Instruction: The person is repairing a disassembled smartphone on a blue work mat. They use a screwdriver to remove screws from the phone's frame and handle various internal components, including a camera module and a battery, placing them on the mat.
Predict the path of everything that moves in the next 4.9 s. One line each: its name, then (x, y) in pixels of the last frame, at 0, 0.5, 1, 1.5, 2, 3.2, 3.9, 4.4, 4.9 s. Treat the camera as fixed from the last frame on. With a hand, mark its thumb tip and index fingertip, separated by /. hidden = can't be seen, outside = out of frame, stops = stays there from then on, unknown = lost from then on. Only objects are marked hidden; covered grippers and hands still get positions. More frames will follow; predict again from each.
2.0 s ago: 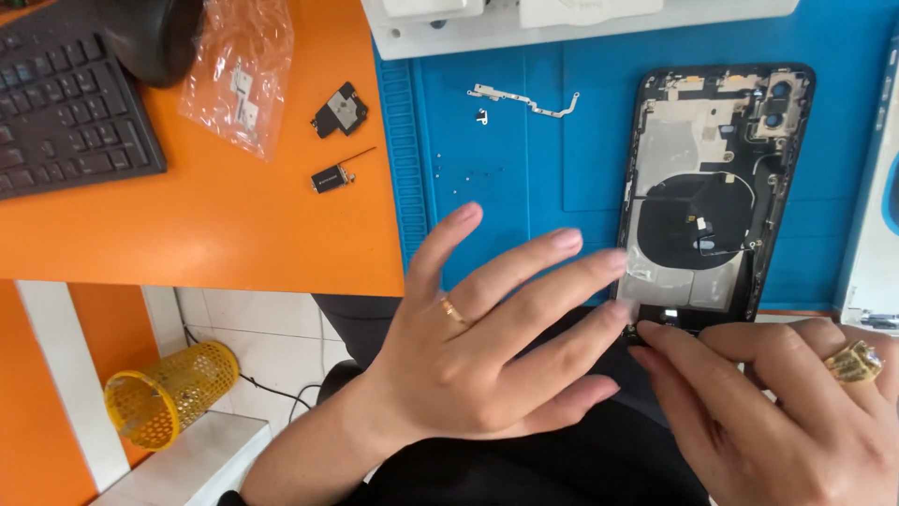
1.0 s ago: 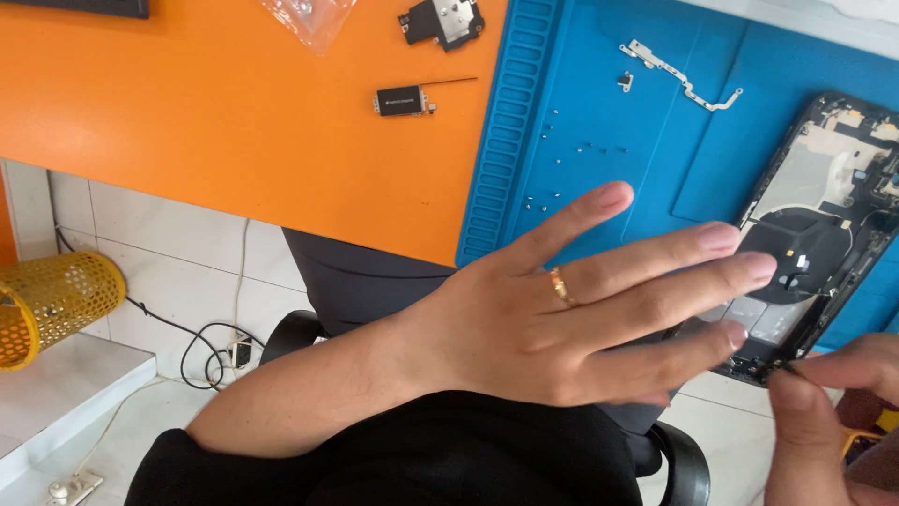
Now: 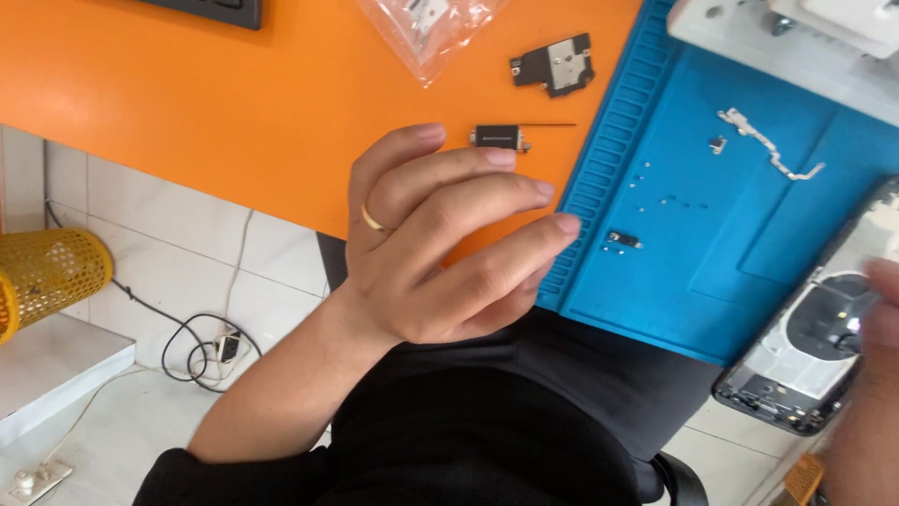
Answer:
black phone frame: (829, 312) (829, 312) (829, 312) (824, 262) (831, 272) outside (653, 390) (704, 426) (684, 410)
left hand: (539, 255)/(571, 227) (645, 267)/(633, 247) (796, 354)/(790, 353) (792, 375)/(795, 315) (788, 406)/(794, 326) (714, 409)/(688, 505) (696, 350)/(734, 389) (713, 347)/outside (687, 316)/(824, 428)

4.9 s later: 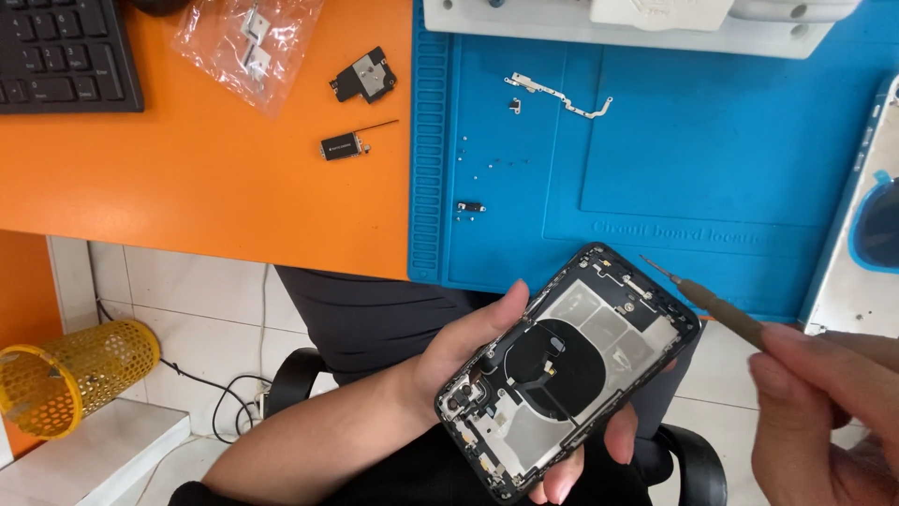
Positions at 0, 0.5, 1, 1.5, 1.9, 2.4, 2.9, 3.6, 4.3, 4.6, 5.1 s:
black phone frame: (565, 372) (564, 370) (560, 372) (555, 372) (543, 376) (542, 383) (547, 378) (554, 379) (549, 383) stops
yellow and olive screwdriver: (737, 320) (667, 335) (621, 316) (569, 297) (557, 298) (546, 315) (549, 303) (590, 315) (577, 230) (584, 230) (709, 313)
left hand: (524, 280)/(664, 362) (530, 290)/(618, 386) (529, 299)/(608, 360) (536, 296)/(599, 400) (526, 294)/(595, 419) (525, 298)/(587, 423) (531, 296)/(590, 402) (531, 298)/(599, 389) (530, 310)/(581, 412) (527, 309)/(601, 406) (514, 299)/(593, 388)
right hand: (773, 354)/(776, 334) (724, 359)/(703, 319) (676, 338)/(669, 302) (640, 350)/(599, 298) (612, 351)/(593, 300) (629, 356)/(581, 322) (622, 356)/(587, 308) (653, 351)/(618, 329) (609, 233)/(579, 169) (624, 252)/(593, 149) (738, 354)/(757, 322)

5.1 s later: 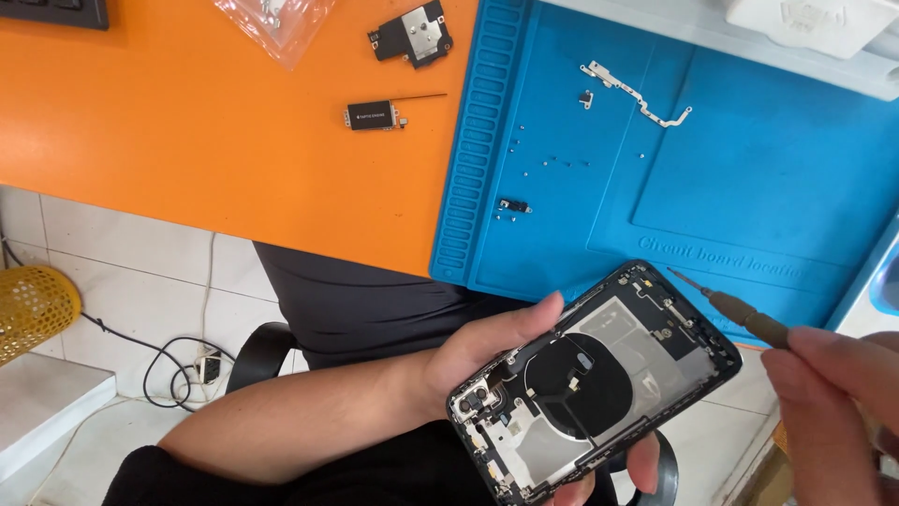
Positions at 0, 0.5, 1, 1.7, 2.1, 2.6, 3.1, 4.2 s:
yellow and olive screwdriver: (766, 327) (686, 316) (683, 319) (681, 320) (680, 319) (660, 311) (662, 314) (753, 258)
left hand: (557, 296)/(643, 396) (553, 296)/(652, 391) (550, 296)/(646, 388) (551, 295)/(649, 383) (552, 295)/(652, 384) (556, 298)/(638, 377) (558, 295)/(650, 381) (561, 306)/(663, 397)
right hand: (774, 366)/(789, 336) (697, 342)/(722, 317) (697, 347)/(722, 320) (693, 349)/(719, 324) (690, 347)/(717, 325) (697, 361)/(671, 321) (701, 378)/(670, 321) (731, 274)/(742, 224)

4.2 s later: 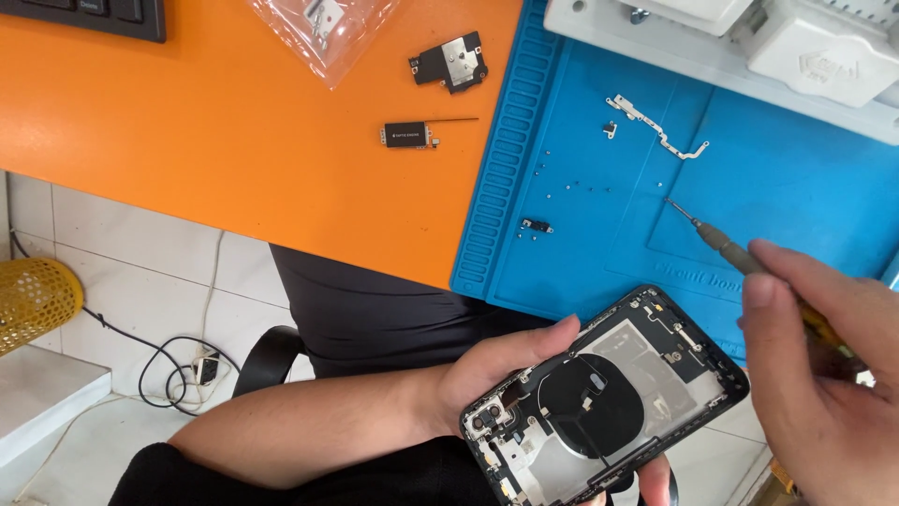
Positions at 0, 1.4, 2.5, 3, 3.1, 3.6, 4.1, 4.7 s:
black phone frame: (601, 405) (586, 400) (587, 401) (589, 400) (588, 400) (589, 399) (592, 400) (583, 396)
yellow and olive screwdriver: (766, 278) (731, 353) (660, 320) (682, 332) (676, 327) (817, 322) (750, 262) (797, 291)
tiny screw: (667, 200) (686, 180) stops
left hand: (577, 317)/(675, 409) (560, 307)/(660, 395) (561, 310)/(641, 391) (567, 309)/(660, 394) (568, 308)/(665, 402) (565, 309)/(666, 397) (566, 315)/(665, 411) (566, 321)/(655, 413)
right hand: (744, 292)/(754, 246) (746, 381)/(760, 353) (687, 366)/(689, 321) (728, 369)/(699, 329) (724, 367)/(709, 328) (772, 355)/(800, 291) (735, 242)/(698, 173) (804, 301)/(763, 259)

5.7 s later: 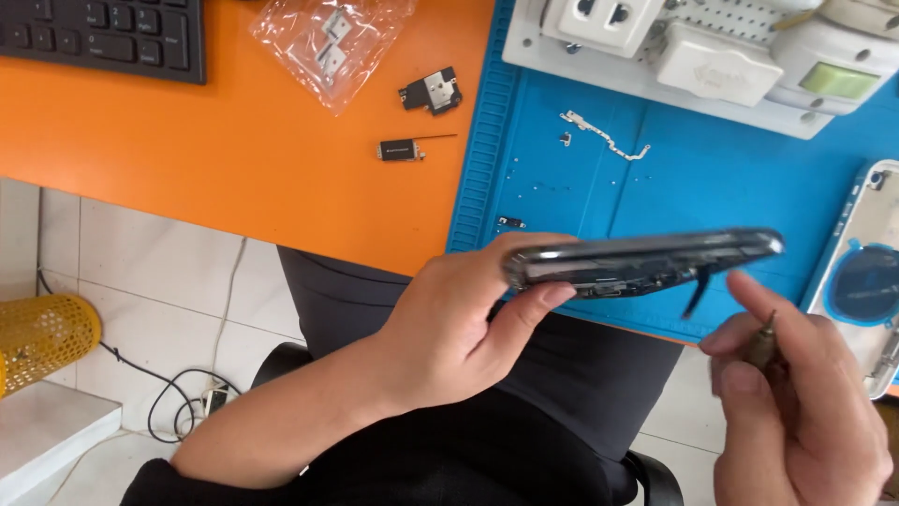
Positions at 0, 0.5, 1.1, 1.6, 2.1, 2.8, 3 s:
black phone frame: (643, 263) (704, 262) (695, 246) (693, 251) (681, 228) (674, 229) (671, 232)
yellow and olive screwdriver: (761, 351) (759, 421) (745, 389) (686, 354) (668, 320) (642, 312) (642, 322)
left hand: (558, 294)/(580, 254) (575, 298)/(607, 237) (577, 291)/(601, 217) (583, 296)/(609, 218) (588, 283)/(608, 200) stops
right hand: (744, 363)/(734, 284) (727, 410)/(708, 383) (753, 386)/(743, 373) (635, 341)/(663, 312) (622, 323)/(700, 285) (670, 322)/(674, 283) (655, 339)/(670, 294)

